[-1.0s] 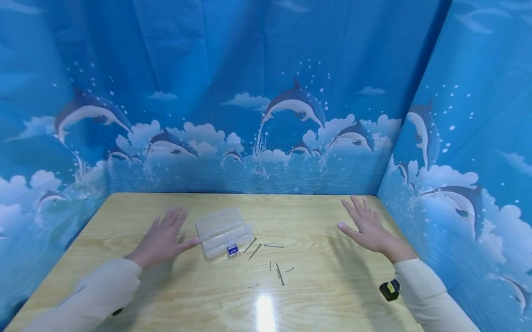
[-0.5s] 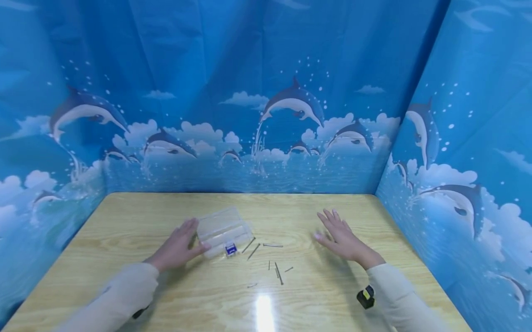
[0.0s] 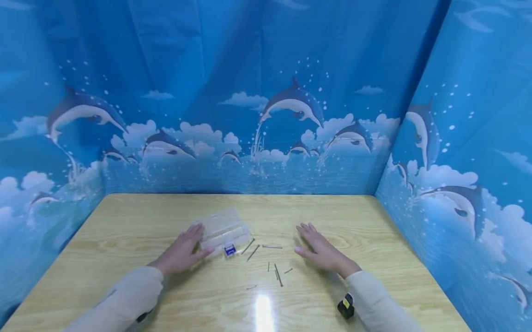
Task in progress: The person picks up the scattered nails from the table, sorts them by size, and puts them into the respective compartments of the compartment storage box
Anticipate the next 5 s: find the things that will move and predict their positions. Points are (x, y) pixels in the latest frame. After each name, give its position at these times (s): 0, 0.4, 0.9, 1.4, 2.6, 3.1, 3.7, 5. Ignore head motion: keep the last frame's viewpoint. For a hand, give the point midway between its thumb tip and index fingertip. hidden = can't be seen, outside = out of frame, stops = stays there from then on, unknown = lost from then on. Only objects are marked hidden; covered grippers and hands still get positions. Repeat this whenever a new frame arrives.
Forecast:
long metal nail: (272, 246) (272, 246) (272, 246) (272, 246) (272, 247) (272, 246) (272, 242) (226, 228)
right hand: (297, 236) (287, 241) (282, 245) (280, 244) (279, 248) (279, 249) (279, 244) (234, 227)

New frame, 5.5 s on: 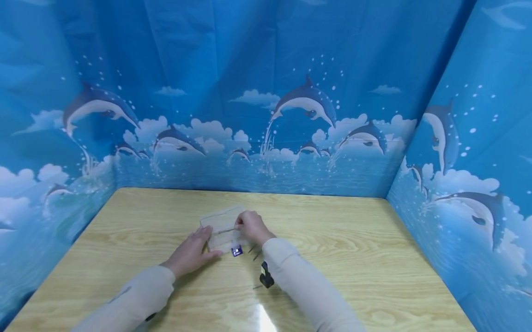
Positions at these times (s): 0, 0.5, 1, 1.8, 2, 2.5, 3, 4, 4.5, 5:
right hand: (235, 229) (234, 230) (234, 228) (239, 225) (244, 225) (259, 234) (265, 245) stops

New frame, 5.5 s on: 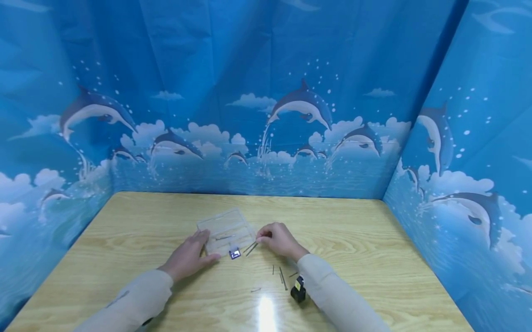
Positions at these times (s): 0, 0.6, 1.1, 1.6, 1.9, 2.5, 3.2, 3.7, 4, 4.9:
long metal nail: (249, 246) (239, 234) (231, 230) (228, 231) (228, 233) stops
right hand: (256, 241) (245, 229) (239, 226) (237, 227) (236, 227) (237, 227) (238, 225) (249, 225) (254, 227) (257, 242)

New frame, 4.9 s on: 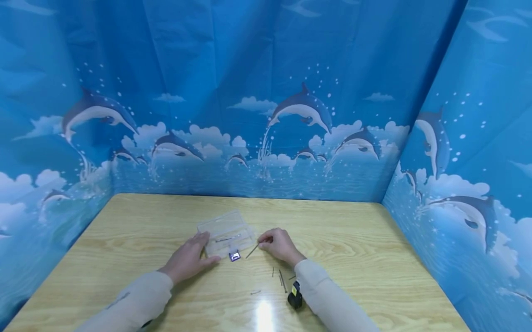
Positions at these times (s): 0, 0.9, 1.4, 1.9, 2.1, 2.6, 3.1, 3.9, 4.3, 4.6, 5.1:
long metal nail: (252, 250) (252, 251) (250, 251) (246, 245) (243, 240) (235, 233) (231, 229) (231, 234) stops
right hand: (257, 244) (257, 244) (257, 244) (252, 240) (249, 235) (243, 228) (239, 225) stops

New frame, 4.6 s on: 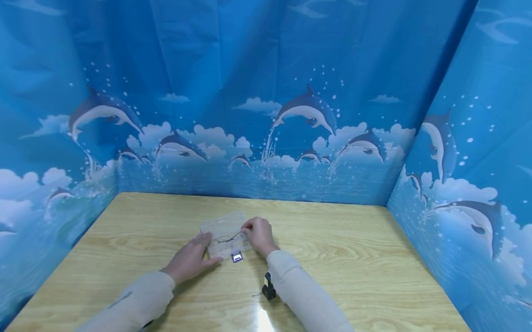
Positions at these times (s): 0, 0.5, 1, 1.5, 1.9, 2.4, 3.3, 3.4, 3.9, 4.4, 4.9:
right hand: (240, 229) (241, 229) (244, 228) (256, 235) (271, 256) (287, 286) (286, 294) (286, 294) (287, 294) (288, 292) (291, 281)

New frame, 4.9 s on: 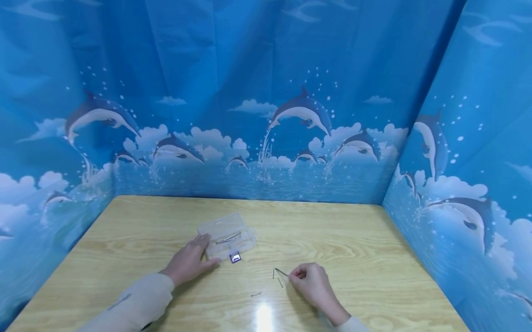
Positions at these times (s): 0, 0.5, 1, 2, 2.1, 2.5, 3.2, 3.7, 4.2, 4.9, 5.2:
long metal nail: (283, 273) (282, 266) (264, 248) (237, 236) (235, 235) (233, 236) stops
right hand: (290, 280) (291, 267) (274, 246) (245, 231) (243, 230) (240, 233) (239, 230) (238, 231) (238, 231) (237, 230) (241, 225)

